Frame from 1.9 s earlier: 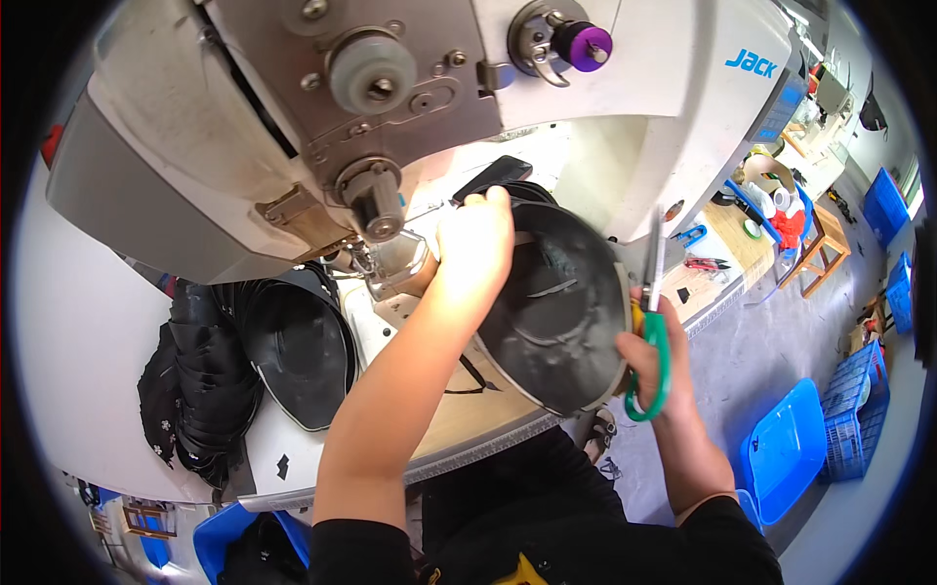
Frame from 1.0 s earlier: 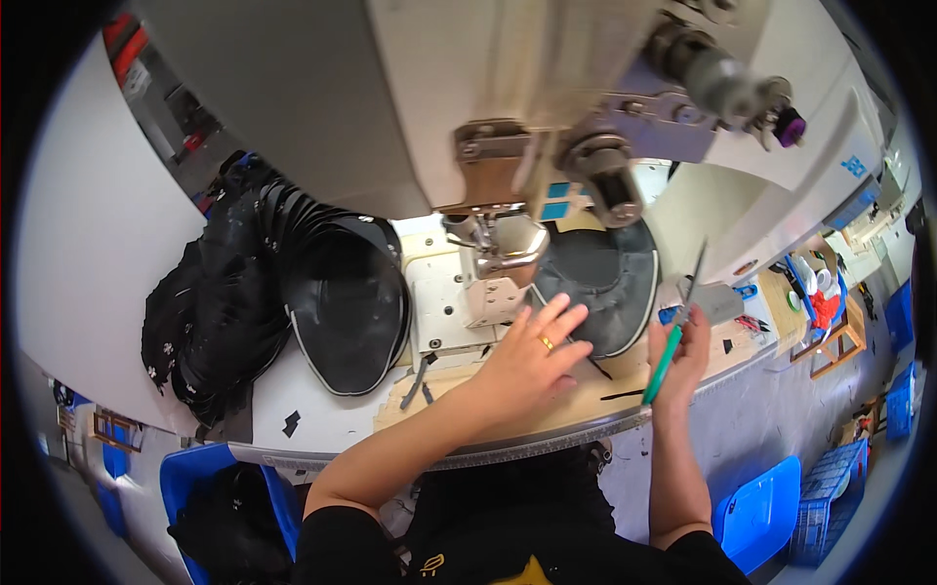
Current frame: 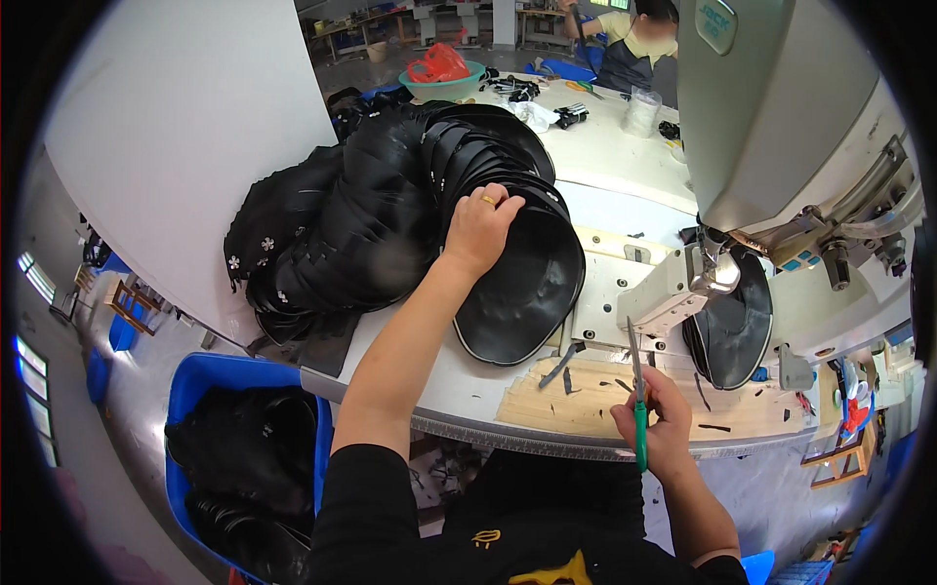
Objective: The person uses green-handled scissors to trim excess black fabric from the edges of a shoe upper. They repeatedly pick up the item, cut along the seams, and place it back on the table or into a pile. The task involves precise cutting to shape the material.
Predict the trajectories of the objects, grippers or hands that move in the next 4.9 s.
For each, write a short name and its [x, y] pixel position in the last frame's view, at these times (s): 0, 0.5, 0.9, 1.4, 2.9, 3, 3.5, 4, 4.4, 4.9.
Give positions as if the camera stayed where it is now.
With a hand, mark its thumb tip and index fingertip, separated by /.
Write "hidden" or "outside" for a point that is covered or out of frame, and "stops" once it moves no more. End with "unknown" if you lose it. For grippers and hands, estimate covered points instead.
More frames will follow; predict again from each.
green and yellow handled scissors: [640, 398] [638, 339] [612, 340] [605, 346] [652, 369] [653, 361] [645, 362] [687, 407] [683, 403] [678, 401]
black shoe upper: [518, 281] [526, 374] [534, 409] [543, 415] [575, 361] [583, 352] [591, 406] [589, 454] [588, 451] [577, 460]
left hand: [511, 212]/[518, 207] [590, 292]/[587, 275] [564, 376]/[564, 341] [564, 401]/[568, 392] [596, 338]/[596, 341] [612, 359]/[613, 361] [612, 346]/[607, 343] [608, 392]/[604, 387] [612, 403]/[606, 399] [479, 329]/[478, 325]
right hand: [610, 413]/[632, 370] [587, 361]/[642, 300] [590, 369]/[600, 321] [590, 371]/[598, 321] [606, 386]/[648, 344] [601, 380]/[647, 336] [604, 394]/[637, 335] [691, 446]/[690, 391] [698, 428]/[687, 385] [686, 431]/[680, 381]

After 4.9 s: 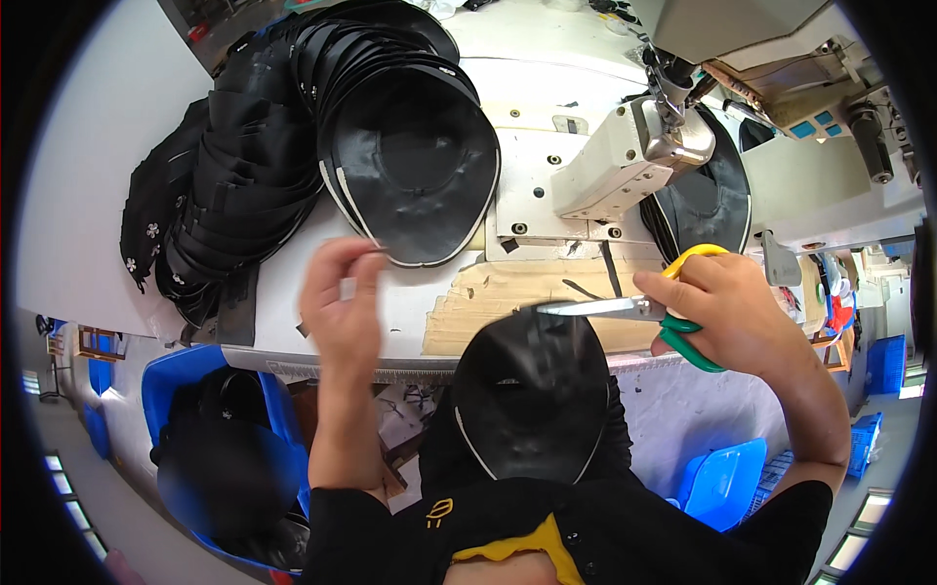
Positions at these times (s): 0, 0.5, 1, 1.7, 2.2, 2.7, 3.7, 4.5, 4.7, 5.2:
green and yellow handled scissors: [647, 307] [548, 344] [592, 346] [613, 327] [557, 294] [582, 268] [593, 319] [590, 344] [586, 339] [571, 339]
black shoe upper: [531, 398] [531, 398] [540, 406] [554, 420] [513, 396] [522, 381] [515, 385] [525, 379] [533, 376] [518, 372]
left hand: [372, 253]/[370, 247] [342, 362]/[310, 339] [515, 410]/[516, 374] [525, 455]/[520, 437] [451, 276]/[462, 273] [463, 300]/[455, 262] [488, 351]/[496, 320] [525, 374]/[526, 341] [533, 378]/[531, 342] [464, 348]/[445, 317]
right hand: [662, 345]/[647, 283] [562, 365]/[546, 327] [570, 367]/[564, 317] [581, 362]/[588, 300] [517, 349]/[530, 250] [575, 317]/[573, 230] [603, 337]/[591, 285] [597, 366]/[583, 314] [592, 359]/[578, 305] [573, 394]/[566, 316]

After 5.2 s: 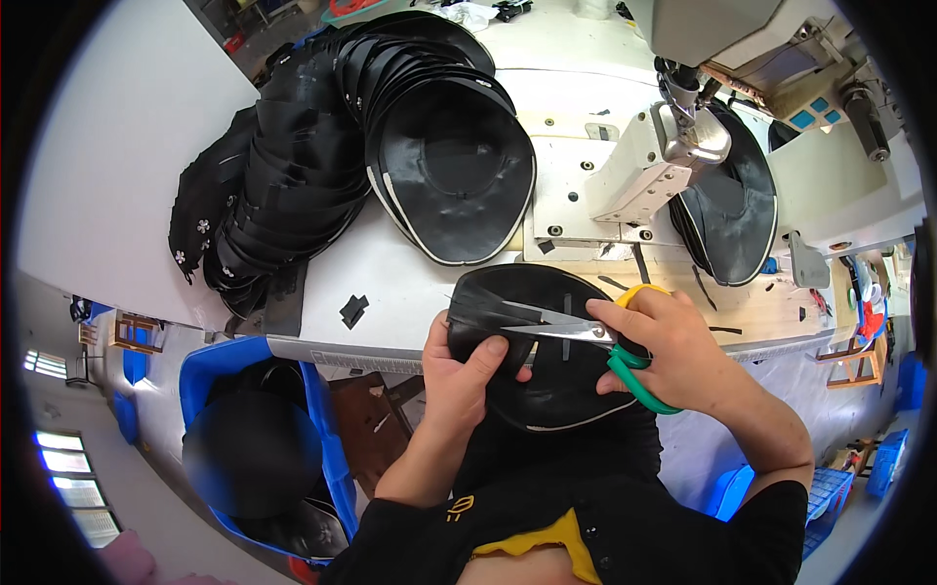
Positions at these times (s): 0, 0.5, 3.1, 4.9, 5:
green and yellow handled scissors: [603, 333] [600, 336] [780, 243] [638, 239] [612, 209]
black shoe upper: [548, 351] [556, 355] [718, 214] [742, 210] [742, 210]
black shoe upper: [455, 170] [455, 170] [455, 170] [481, 236] [479, 327]
left hand: [502, 338]/[485, 310] [532, 355]/[521, 331] [712, 120]/[715, 96] [503, 118]/[488, 100] [543, 188]/[537, 159]
right hand: [603, 388]/[598, 311] [606, 379]/[595, 309] [758, 242]/[781, 222] [573, 285]/[635, 181] [551, 258]/[610, 147]

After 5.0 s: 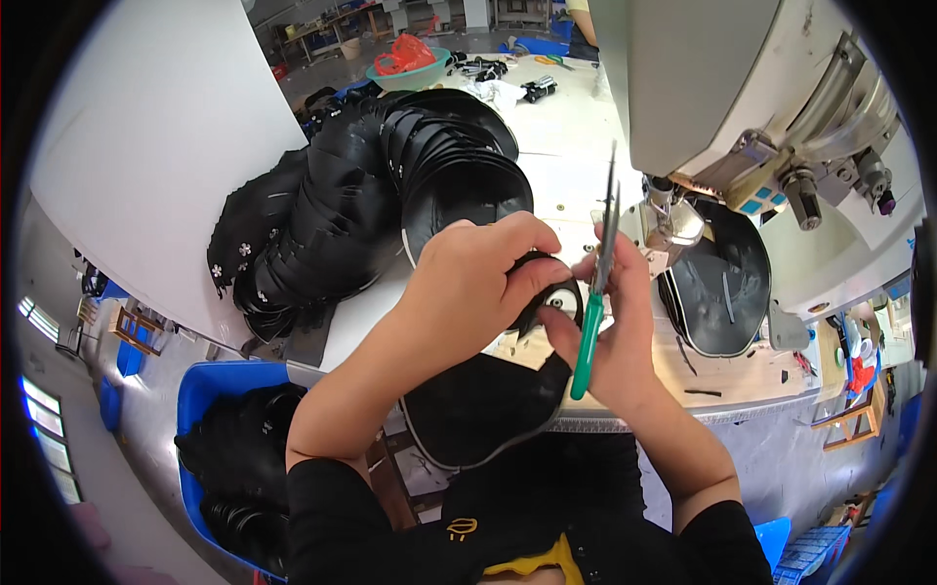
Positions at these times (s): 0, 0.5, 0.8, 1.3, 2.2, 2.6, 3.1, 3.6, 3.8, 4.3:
green and yellow handled scissors: [599, 285] [580, 297] [584, 299] [616, 340] [610, 328] [608, 335] [611, 337] [623, 350] [668, 361] [654, 341]
black shoe upper: [486, 373] [515, 380] [516, 387] [540, 382] [526, 370] [530, 378] [530, 388] [537, 397] [533, 393] [533, 390]
left hand: [546, 267]/[543, 244] [534, 381]/[539, 359] [547, 362]/[546, 353] [582, 340]/[581, 351] [562, 349]/[565, 325] [560, 354]/[567, 340] [560, 353]/[566, 331] [566, 355]/[571, 347] [565, 345]/[569, 338] [569, 332]/[571, 327]
right hand: [548, 322]/[600, 236] [567, 333]/[571, 281] [569, 333]/[570, 279] [573, 357]/[617, 308] [573, 345]/[604, 300] [579, 353]/[603, 309] [580, 357]/[603, 312] [598, 378]/[615, 327] [660, 391]/[663, 337] [675, 351]/[658, 318]

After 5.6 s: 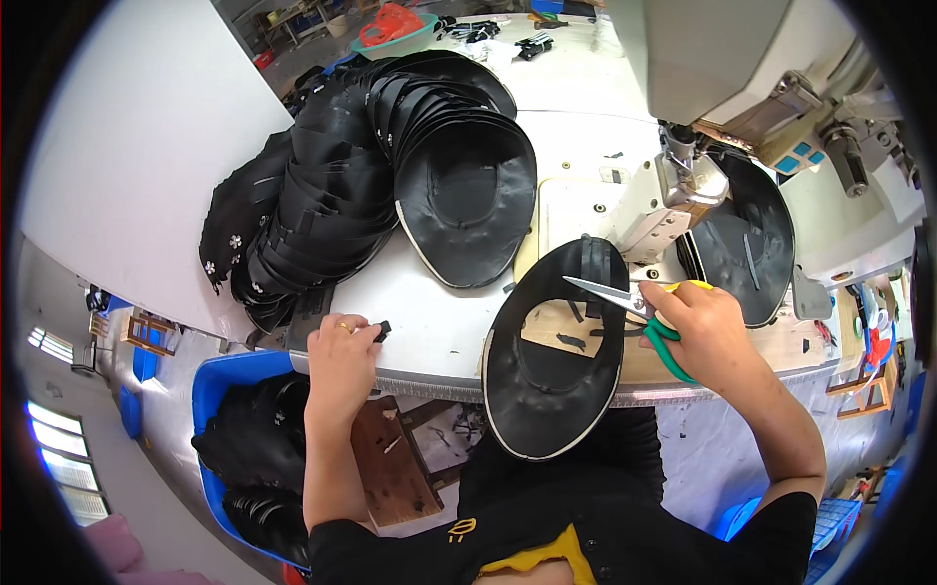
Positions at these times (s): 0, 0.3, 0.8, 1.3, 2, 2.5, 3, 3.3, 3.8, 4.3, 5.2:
green and yellow handled scissors: [647, 310] [648, 306] [629, 321] [634, 341] [642, 369] [643, 373] [643, 345] [625, 361] [630, 361] [622, 366] [612, 371]
black shoe upper: [555, 354] [555, 354] [569, 374] [583, 373] [581, 393] [578, 393] [574, 383] [582, 385] [586, 383] [558, 384] [573, 384]
left hand: [380, 342]/[379, 320] [538, 270]/[532, 221] [501, 295]/[498, 290] [529, 339]/[524, 329] [549, 391]/[540, 383] [553, 387]/[546, 370] [545, 377]/[538, 357] [553, 375]/[545, 353] [562, 371]/[552, 353] [501, 354]/[488, 342] [545, 391]/[525, 374]
right hand: [650, 337]/[651, 290] [638, 340]/[651, 285] [630, 351]/[633, 295] [637, 375]/[638, 315] [654, 384]/[637, 338] [640, 400]/[634, 343] [637, 389]/[638, 321] [631, 387]/[624, 327] [639, 385]/[633, 329] [616, 416]/[619, 344] [615, 419]/[610, 350]

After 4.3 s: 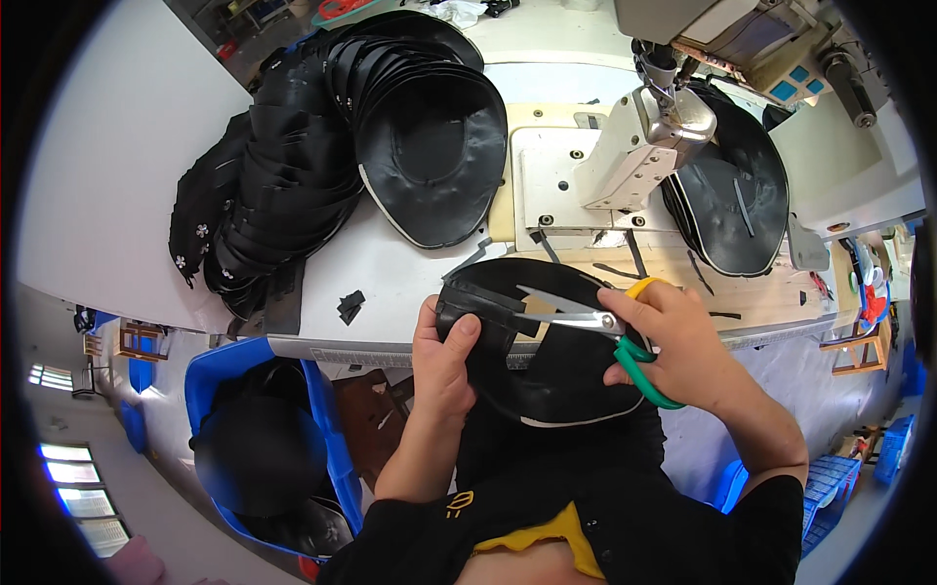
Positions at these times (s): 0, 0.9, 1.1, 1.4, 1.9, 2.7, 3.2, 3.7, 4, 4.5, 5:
green and yellow handled scissors: [612, 323] [601, 329] [604, 322] [591, 327] [594, 323] [603, 320] [633, 284] [615, 300] [697, 304] [821, 293] [764, 265]
black shoe upper: [545, 345] [560, 345] [558, 343] [556, 344] [560, 344] [561, 342] [571, 336] [566, 337] [603, 351] [753, 250] [735, 207]
left hand: [479, 317]/[465, 305] [529, 354]/[507, 337] [527, 347]/[503, 328] [528, 343]/[508, 324] [524, 336]/[501, 314] [521, 319]/[502, 303] [512, 286]/[501, 277] [495, 285]/[491, 273] [571, 374]/[574, 305] [727, 124]/[727, 117] [707, 284]/[726, 221]
right hand: [609, 377]/[606, 299] [608, 381]/[598, 306] [605, 378]/[597, 298] [592, 373]/[588, 299] [597, 369]/[593, 300] [613, 349]/[605, 289] [635, 316]/[632, 256] [625, 329]/[625, 274] [661, 350]/[694, 262] [792, 299]/[807, 259] [738, 265]/[774, 249]

